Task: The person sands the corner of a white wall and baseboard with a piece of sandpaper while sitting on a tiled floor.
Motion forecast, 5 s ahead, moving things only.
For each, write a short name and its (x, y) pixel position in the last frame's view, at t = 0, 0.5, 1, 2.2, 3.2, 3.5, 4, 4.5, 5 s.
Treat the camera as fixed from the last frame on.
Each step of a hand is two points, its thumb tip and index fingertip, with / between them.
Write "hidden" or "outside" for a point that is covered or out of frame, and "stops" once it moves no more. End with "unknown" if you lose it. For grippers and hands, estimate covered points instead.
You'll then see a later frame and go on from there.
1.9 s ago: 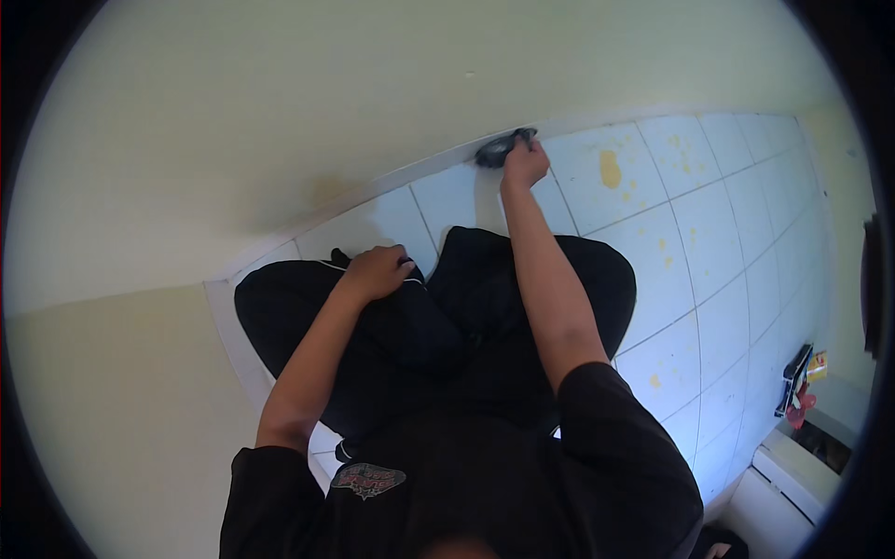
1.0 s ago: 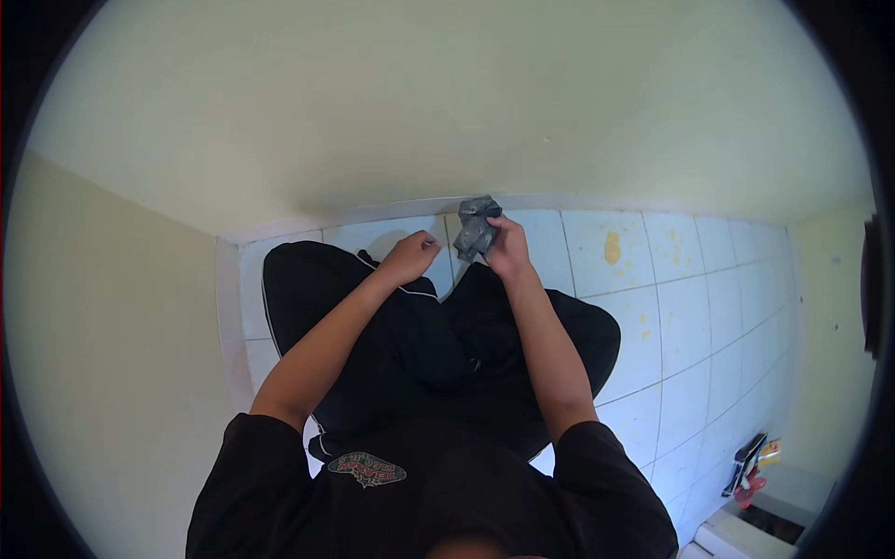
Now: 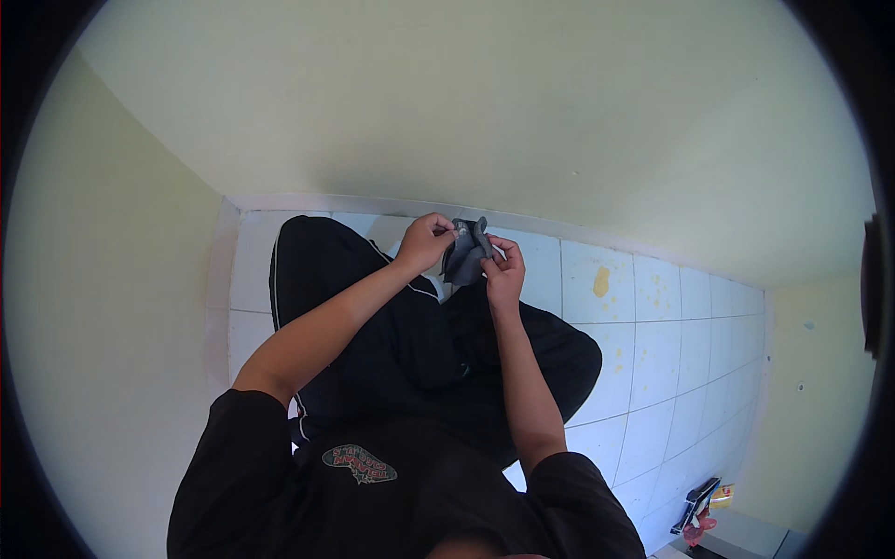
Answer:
dark gray sandpaper sheet: (467, 252) (474, 257) (454, 219) (455, 245) (468, 265) (456, 258) (459, 250) (464, 244) (443, 232)
left hand: (457, 234)/(452, 230) (460, 227)/(458, 226) (459, 231)/(455, 199) (455, 225)/(449, 198) (448, 270)/(447, 252) (439, 247)/(429, 241) (428, 261)/(418, 233) (435, 266)/(422, 244) (427, 234)/(406, 223)
right hand: (483, 259)/(492, 241) (502, 265)/(504, 254) (519, 254)/(526, 248) (490, 252)/(486, 245) (492, 251)/(497, 245) (487, 248)/(490, 245) (480, 260)/(497, 242) (453, 263)/(443, 241) (427, 247)/(420, 227)

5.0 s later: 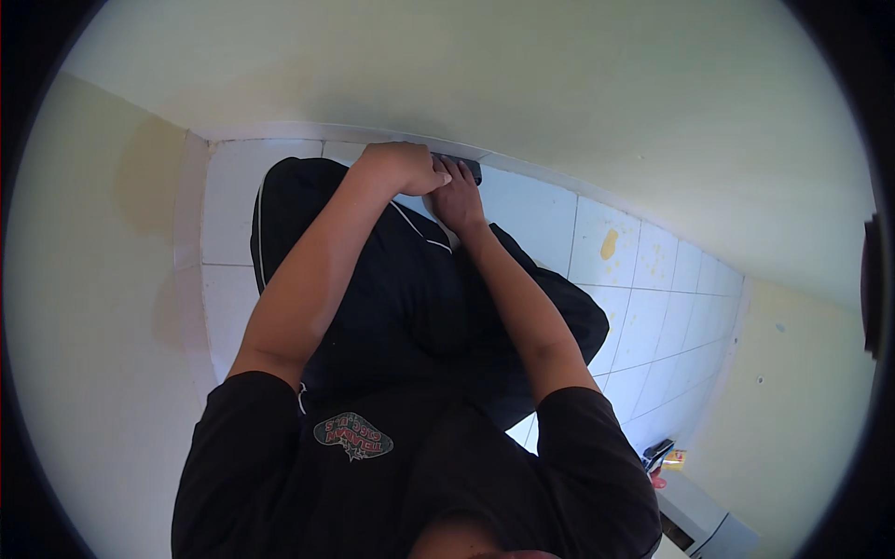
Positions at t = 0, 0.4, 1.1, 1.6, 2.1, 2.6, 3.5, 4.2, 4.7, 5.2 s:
dark gray sandpaper sheet: (454, 169) (511, 182) (514, 185) (507, 201) (554, 197) (504, 185) (436, 164) (426, 164) (548, 192) (419, 174)
left hand: (447, 181)/(418, 161) (448, 174)/(413, 160) (442, 184)/(409, 168) (447, 183)/(412, 185) (445, 184)/(415, 169) (459, 185)/(433, 168) (413, 173)/(404, 177) (411, 163)/(403, 170) stops
right hand: (434, 185)/(427, 160) (512, 195)/(502, 173) (519, 198)/(502, 179) (510, 210)/(497, 195) (562, 211)/(551, 189) (515, 198)/(504, 179) (422, 179)/(419, 163) (394, 179)/(395, 180) (556, 197)/(552, 198) (404, 183)/(404, 175)

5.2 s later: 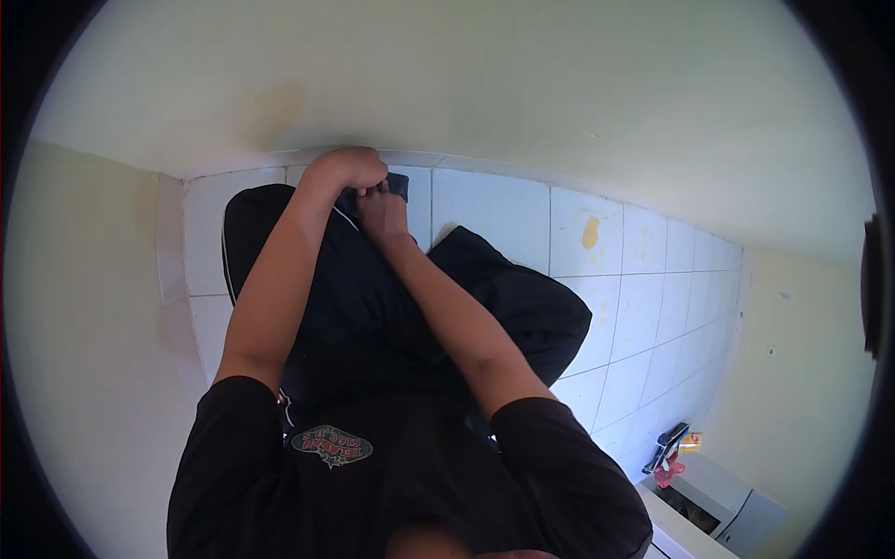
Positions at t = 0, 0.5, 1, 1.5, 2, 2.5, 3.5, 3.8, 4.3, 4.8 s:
dark gray sandpaper sheet: (386, 187) (460, 186) (436, 181) (426, 199) (468, 185) (420, 178) (435, 206) (441, 203) (433, 191) (425, 192)
left hand: (375, 176)/(367, 187) (378, 173)/(376, 184) (386, 176)/(381, 187) (390, 179)/(377, 189) (399, 177)/(385, 180) (401, 174)/(387, 177) (422, 189)/(389, 194) (432, 198)/(413, 204) (400, 178)/(396, 180) (371, 199)/(361, 193)
right hand: (371, 198)/(371, 189) (472, 197)/(475, 203) (440, 192)/(437, 175) (435, 209)/(425, 192) (479, 190)/(471, 178) (410, 192)/(407, 183) (464, 216)/(454, 199) (457, 219)/(447, 197) (439, 217)/(436, 189) (427, 221)/(428, 197)

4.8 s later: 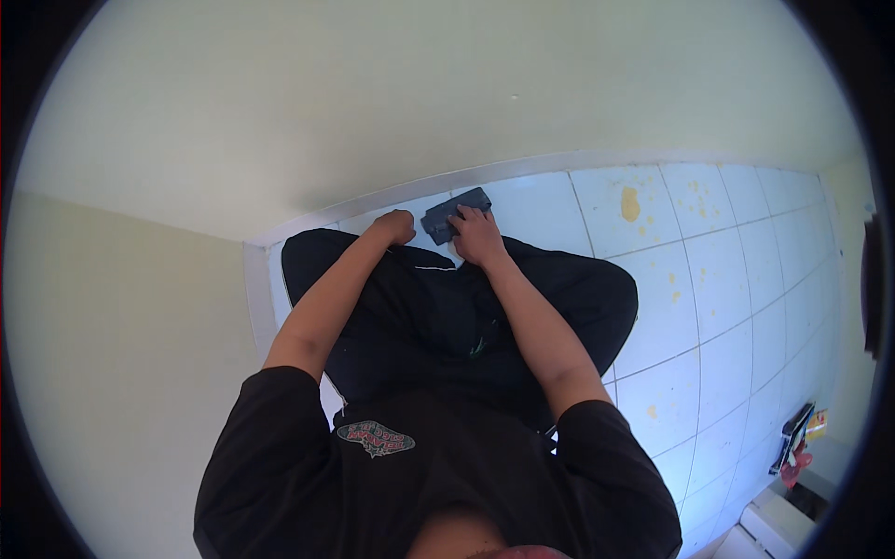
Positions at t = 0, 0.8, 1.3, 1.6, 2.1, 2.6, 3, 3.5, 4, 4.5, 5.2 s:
dark gray sandpaper sheet: (456, 214) (465, 212) (465, 212) (465, 212) (465, 211) (434, 213) (423, 215) (397, 222) (401, 219) (370, 229) (315, 244)
left hand: (418, 233)/(411, 231) (408, 257)/(400, 250) (399, 234)/(378, 233) (380, 311)/(359, 317) (495, 226)/(473, 205) (447, 235)/(438, 205) (435, 230)/(427, 201) (411, 228)/(402, 206) (383, 233)/(395, 214) (362, 240)/(372, 221) (305, 254)/(310, 241)
right hand: (464, 238)/(459, 217) (462, 259)/(479, 249) (474, 259)/(495, 248) (445, 309)/(458, 295) (518, 225)/(525, 229) (468, 233)/(477, 230) (479, 224)/(487, 222) (463, 239)/(472, 238) (462, 247)/(471, 245) stops

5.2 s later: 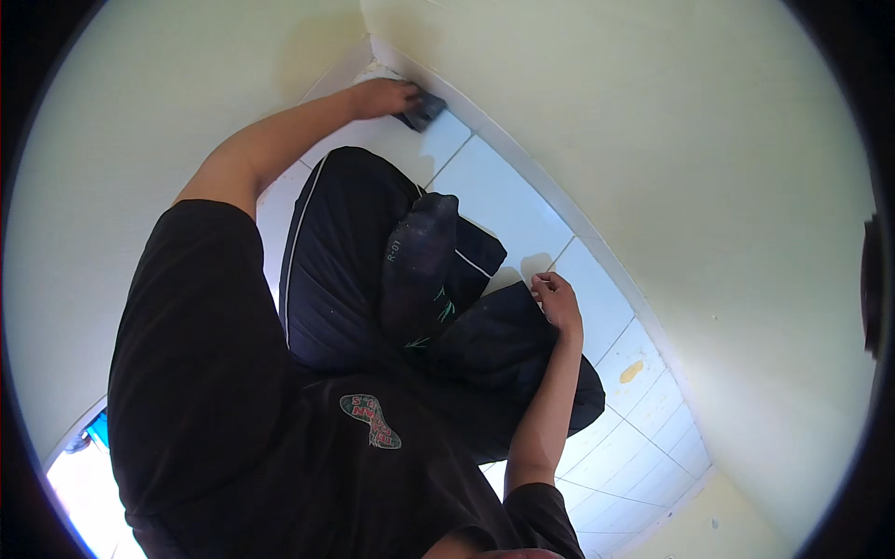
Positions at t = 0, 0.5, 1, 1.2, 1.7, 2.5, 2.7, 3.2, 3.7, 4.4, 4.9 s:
dark gray sandpaper sheet: (418, 106) (417, 108) (419, 109) (392, 87) (457, 135) (482, 159) (472, 153) (562, 235) (497, 174) (576, 249) (504, 216)
left hand: (400, 104)/(420, 99) (396, 105)/(420, 100) (401, 107)/(420, 102) (378, 89)/(395, 84) (443, 132)/(447, 128) (465, 162)/(466, 156) (462, 142)/(467, 138) (475, 143)/(472, 141) (478, 155)/(471, 155) (469, 159)/(467, 157) (462, 156)/(464, 154)
right hand: (536, 278)/(536, 280) (537, 279)/(537, 282) (537, 278)/(537, 279) (537, 279)/(538, 279) (536, 275)/(538, 274) (511, 223)/(521, 208) (480, 174)/(485, 151) (568, 252)/(565, 231) (506, 193)/(501, 173) (584, 268)/(585, 252) (519, 232)/(514, 212)

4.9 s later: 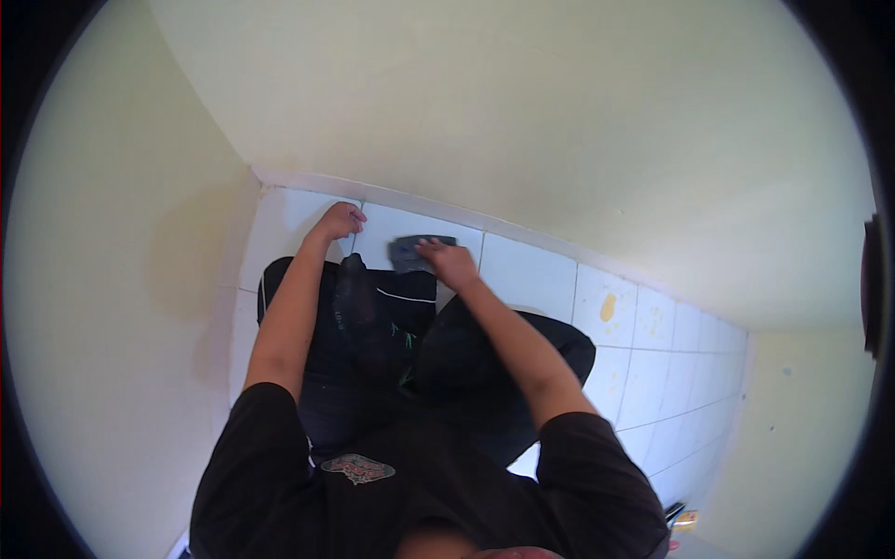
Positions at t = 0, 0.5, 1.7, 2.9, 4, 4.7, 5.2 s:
dark gray sandpaper sheet: (418, 253) (475, 245) (556, 247) (547, 248) (556, 250) (547, 244) (538, 244)
left hand: (362, 227)/(363, 224) (351, 211)/(351, 215) (339, 220)/(340, 226) (337, 218)/(339, 224) (344, 219)/(346, 225) (337, 219)/(339, 225) (336, 220)/(339, 225)
right hand: (437, 258)/(424, 246) (466, 250)/(464, 248) (547, 245)/(550, 248) (546, 243)/(545, 248) (555, 249)/(554, 251) (550, 241)/(547, 246) (547, 240)/(548, 247)

